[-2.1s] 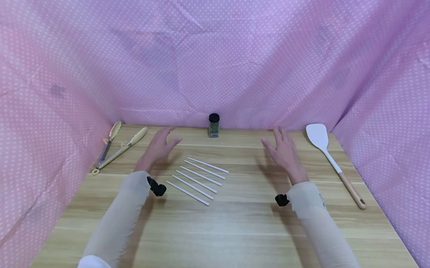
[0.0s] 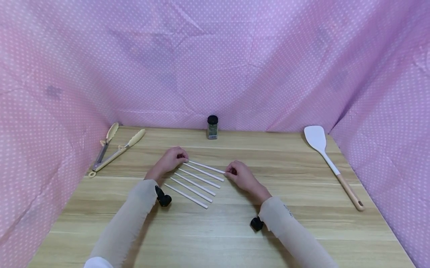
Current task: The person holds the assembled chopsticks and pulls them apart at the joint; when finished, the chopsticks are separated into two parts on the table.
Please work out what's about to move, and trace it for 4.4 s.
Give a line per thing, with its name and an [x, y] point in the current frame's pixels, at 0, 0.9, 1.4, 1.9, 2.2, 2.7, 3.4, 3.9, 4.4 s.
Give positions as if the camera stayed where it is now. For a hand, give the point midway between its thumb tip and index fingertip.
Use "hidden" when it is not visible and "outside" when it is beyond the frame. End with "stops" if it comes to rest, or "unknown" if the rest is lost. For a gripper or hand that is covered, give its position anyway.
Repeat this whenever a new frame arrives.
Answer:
white chopstick tip half: [196, 164] [210, 160] [213, 160] [213, 161] [214, 161] [213, 157] [213, 156] [213, 156] [159, 145]
white chopstick handle half: [216, 170] [226, 162] [226, 162] [222, 162] [221, 161] [222, 158] [223, 157] [223, 158] [274, 152]
left hand: [185, 161] [203, 160] [209, 162] [211, 162] [211, 163] [211, 159] [211, 158] [210, 158] [159, 148]
right hand: [224, 175] [230, 165] [222, 163] [219, 163] [219, 163] [221, 160] [222, 159] [222, 160] [275, 154]

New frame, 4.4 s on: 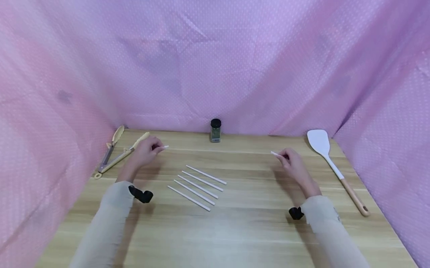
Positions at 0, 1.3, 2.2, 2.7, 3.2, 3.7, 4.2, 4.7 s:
white chopstick tip half: [163, 147] [224, 150] [235, 150] [235, 149] [235, 149] [230, 149] stops
white chopstick handle half: [277, 155] [258, 154] [250, 151] stops
left hand: [163, 150] [223, 151] [232, 151] [233, 150] [233, 150] [231, 145] [209, 153] [194, 163]
right hand: [278, 157] [258, 155] [250, 152] [250, 151] [250, 151] [253, 149] [247, 156] [230, 170]

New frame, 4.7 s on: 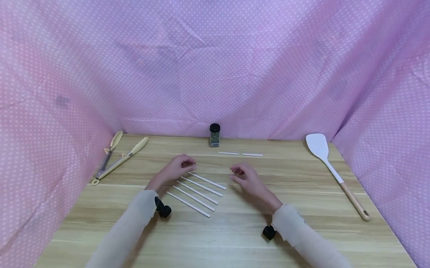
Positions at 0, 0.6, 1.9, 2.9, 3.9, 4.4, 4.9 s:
white chopstick tip half: [196, 176] [199, 177] [210, 171] [216, 171] [216, 170] [214, 169] [161, 152]
white chopstick handle half: [216, 184] [215, 184] [228, 173] [225, 170] [224, 169] [224, 168] [279, 156]
left hand: [193, 167] [191, 175] [202, 170] [212, 171] [212, 170] [211, 169] [161, 155]
right hand: [229, 175] [220, 187] [231, 176] [221, 172] [223, 171] [223, 171] [278, 159]

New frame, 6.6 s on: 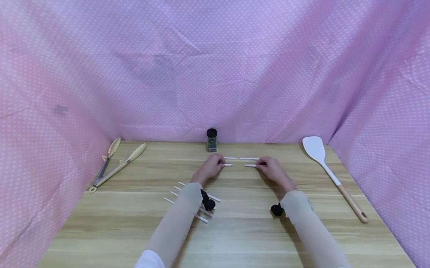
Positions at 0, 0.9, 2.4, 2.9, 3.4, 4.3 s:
white chopstick tip half: [182, 183] [182, 183] [182, 183] [182, 183] [187, 192] [189, 192]
left hand: [224, 166] [226, 164] [219, 166] [199, 176] [185, 185] [187, 186]
right hand: [256, 166] [250, 164] [244, 167] [226, 183] [213, 196] [216, 195]

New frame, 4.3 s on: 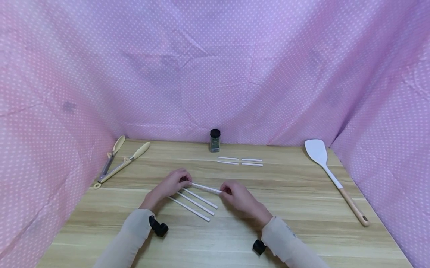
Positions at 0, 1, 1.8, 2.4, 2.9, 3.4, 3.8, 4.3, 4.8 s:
white chopstick tip half: [198, 186] [213, 179] [214, 176] [166, 161] [199, 167] [224, 171] [227, 170] [231, 170] [233, 170]
white chopstick handle half: [215, 191] [223, 180] [224, 177] [276, 167] [264, 169] [257, 171] [256, 171] [251, 170] [251, 171]
left hand: [190, 185] [209, 181] [213, 178] [164, 164] [196, 168] [221, 172] [224, 172] [228, 171] [230, 170]
right hand: [219, 194] [220, 182] [222, 180] [276, 169] [267, 172] [258, 174] [256, 173] [253, 172] [253, 172]

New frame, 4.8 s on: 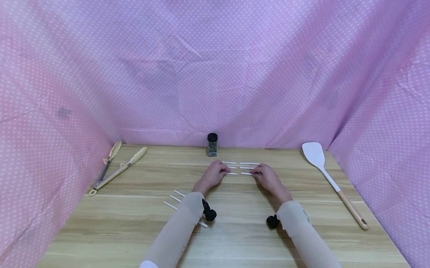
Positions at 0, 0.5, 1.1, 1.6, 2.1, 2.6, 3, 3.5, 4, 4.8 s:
white chopstick tip half: [180, 193] [180, 193] [180, 193] [180, 193] [183, 204] [184, 203] [185, 202] [193, 194] [205, 197] [206, 195]
white chopstick handle half: [206, 208] [206, 208] [206, 208] [206, 208] [205, 207] [207, 207] [208, 204] [219, 191] [222, 189] [221, 187]
left hand: [227, 174] [224, 172] [196, 177] [184, 189] [181, 194] [181, 196] [182, 195] [193, 188] [204, 189] [210, 187]
right hand: [250, 175] [251, 173] [235, 184] [216, 202] [210, 213] [210, 213] [213, 208] [222, 195] [220, 193] [218, 190]

